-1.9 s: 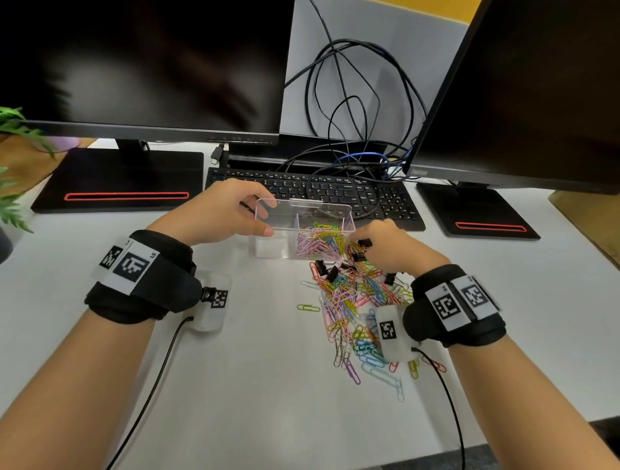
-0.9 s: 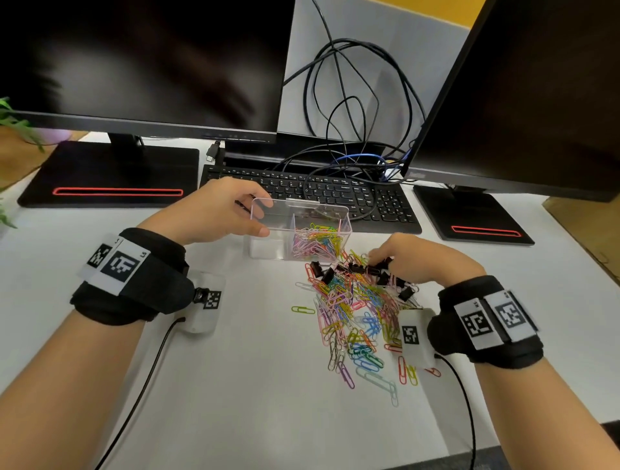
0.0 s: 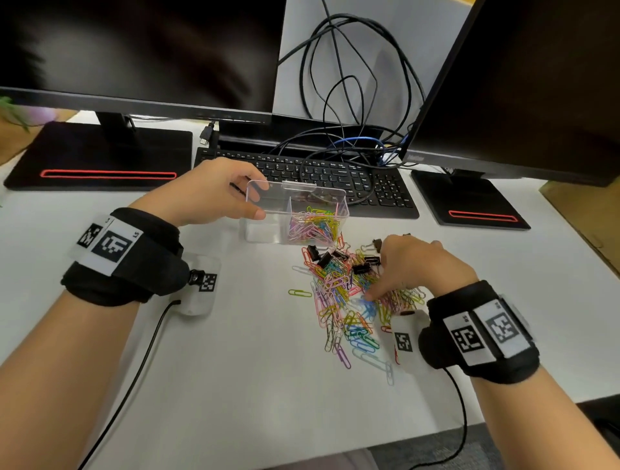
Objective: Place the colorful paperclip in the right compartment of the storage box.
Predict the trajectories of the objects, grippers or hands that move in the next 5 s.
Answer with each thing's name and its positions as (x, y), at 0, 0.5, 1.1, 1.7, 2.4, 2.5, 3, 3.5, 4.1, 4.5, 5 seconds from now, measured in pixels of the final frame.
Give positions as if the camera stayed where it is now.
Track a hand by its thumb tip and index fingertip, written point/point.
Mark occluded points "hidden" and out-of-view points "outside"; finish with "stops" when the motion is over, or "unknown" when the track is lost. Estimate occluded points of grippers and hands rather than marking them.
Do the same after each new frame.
small bunch of red paperclips: hidden (372, 276) (358, 197) (323, 222) hidden hidden hidden hidden hidden hidden hidden
bunch of colorful paperclips: hidden hidden hidden hidden (359, 290) (360, 288) (370, 274) (372, 232) (320, 187) (317, 219) hidden
right hand: (363, 296)/(390, 269) (371, 284)/(372, 274) (356, 197)/(358, 197) (338, 205)/(342, 201) (340, 290)/(363, 267) (347, 292)/(362, 272) (367, 281)/(367, 272) (377, 243)/(380, 240) (322, 199)/(332, 195) (334, 201)/(323, 196) (422, 243)/(400, 246)

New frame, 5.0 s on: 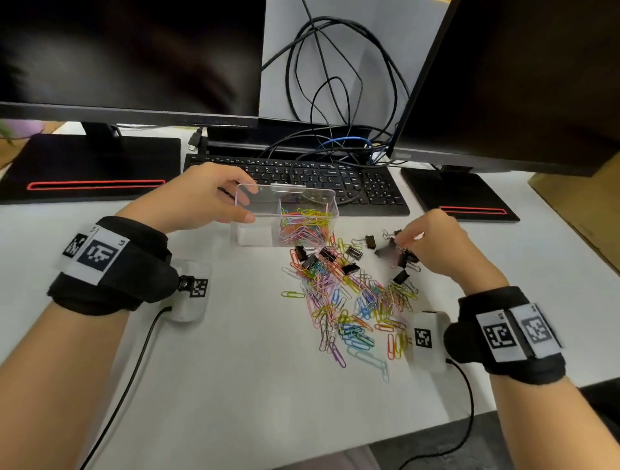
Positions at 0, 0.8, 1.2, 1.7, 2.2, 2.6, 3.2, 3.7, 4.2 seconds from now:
bunch of red, white and blue paperclips: hidden hidden hidden hidden (376, 296) (371, 300) (373, 265) (349, 192) (319, 165)
right hand: (412, 239)/(391, 243) (388, 270)/(387, 262) (389, 272)/(379, 256) (389, 282)/(382, 265) (365, 294)/(377, 280) (362, 302)/(370, 279) (370, 266)/(371, 259) (346, 195)/(350, 198) (318, 170)/(322, 172)

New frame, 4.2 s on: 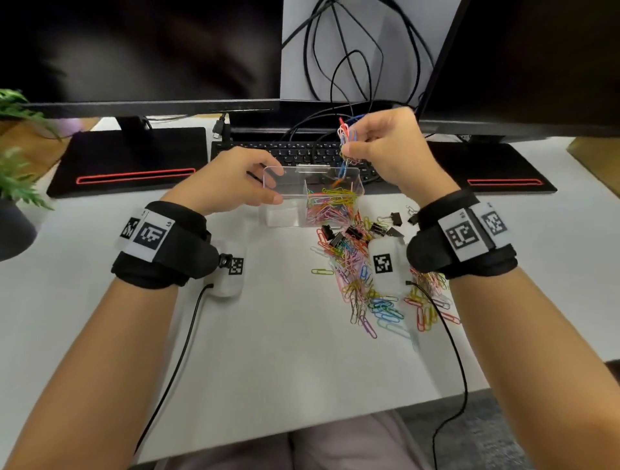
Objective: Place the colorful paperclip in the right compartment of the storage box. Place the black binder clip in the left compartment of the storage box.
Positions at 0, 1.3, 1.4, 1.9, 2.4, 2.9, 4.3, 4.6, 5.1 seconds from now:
bunch of red, white and blue paperclips: (344, 143) (333, 194) (333, 194) (333, 194) (333, 194) (333, 194) hidden hidden hidden
bunch of yellow and pink paperclips: (429, 284) (428, 278) (421, 268) (405, 254) (398, 213) (357, 147) (336, 192) hidden hidden
right hand: (343, 149)/(347, 150) (420, 283)/(439, 270) (410, 270)/(433, 264) (400, 257)/(406, 249) (397, 222)/(413, 231) (356, 150)/(363, 161) (391, 263)/(392, 240) (427, 240)/(410, 228) (419, 250)/(401, 240)

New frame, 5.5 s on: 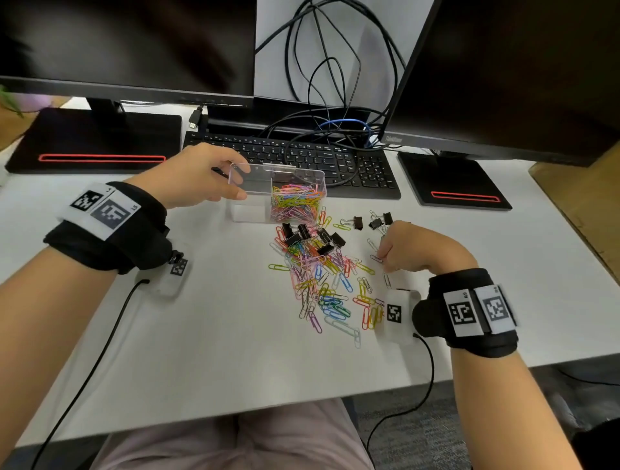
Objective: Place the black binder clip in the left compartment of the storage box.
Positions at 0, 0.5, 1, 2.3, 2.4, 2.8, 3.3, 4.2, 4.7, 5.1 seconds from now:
black binder clip: hidden hidden (365, 247) (365, 247) (365, 247) (365, 247) (365, 247) (351, 251) hidden hidden
right hand: (383, 265)/(379, 258) (377, 255)/(362, 254) (406, 333)/(419, 313) (406, 230)/(382, 219) (407, 230)/(380, 224) (405, 234)/(376, 232) (404, 239)/(373, 232) (375, 260)/(364, 255) (348, 270)/(336, 254) (315, 293)/(336, 258)

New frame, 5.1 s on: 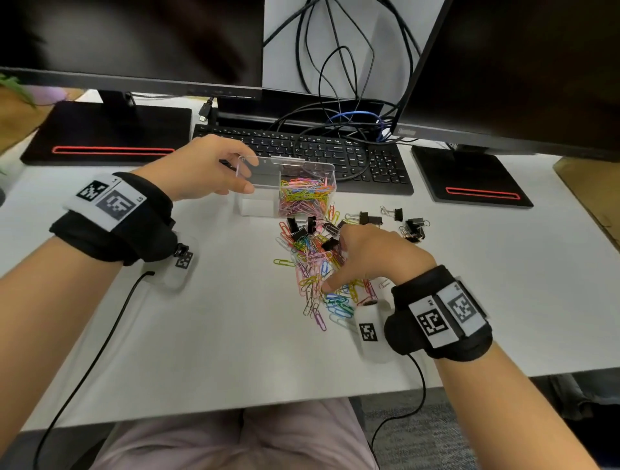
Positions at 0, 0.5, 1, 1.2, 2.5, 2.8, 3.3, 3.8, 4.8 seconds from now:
bunch of mostly pink paperclips: (316, 266) (318, 262) (324, 257) (343, 246) (311, 172) (303, 180) stops
black binder clip: hidden hidden hidden hidden (342, 225) (342, 225) (349, 229) (372, 247) hidden
right hand: (321, 290)/(343, 254) (312, 272)/(353, 252) (319, 261)/(336, 242) (350, 253)/(350, 247) (320, 174)/(318, 170) (335, 166)/(328, 156) (363, 222)/(337, 229) (372, 223)/(343, 228) (371, 237)/(343, 246)

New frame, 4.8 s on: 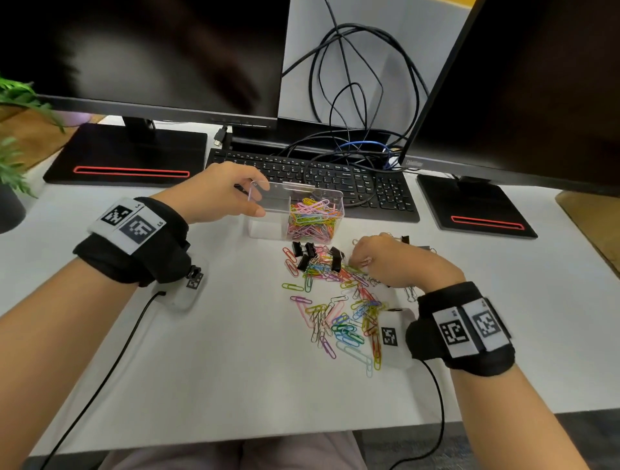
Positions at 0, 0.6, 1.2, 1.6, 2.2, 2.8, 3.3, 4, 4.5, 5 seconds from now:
small bunch of yellow paperclips: hidden hidden (358, 276) (348, 278) (345, 264) (311, 194) (311, 206) hidden hidden hidden
right hand: (378, 264)/(350, 272) (386, 261)/(364, 246) (357, 298)/(364, 265) (342, 299)/(347, 272) (356, 264)/(350, 266) (316, 192)/(313, 190) (333, 186)/(310, 189) (395, 222)/(382, 208) (438, 254)/(429, 244) (435, 270)/(420, 263)

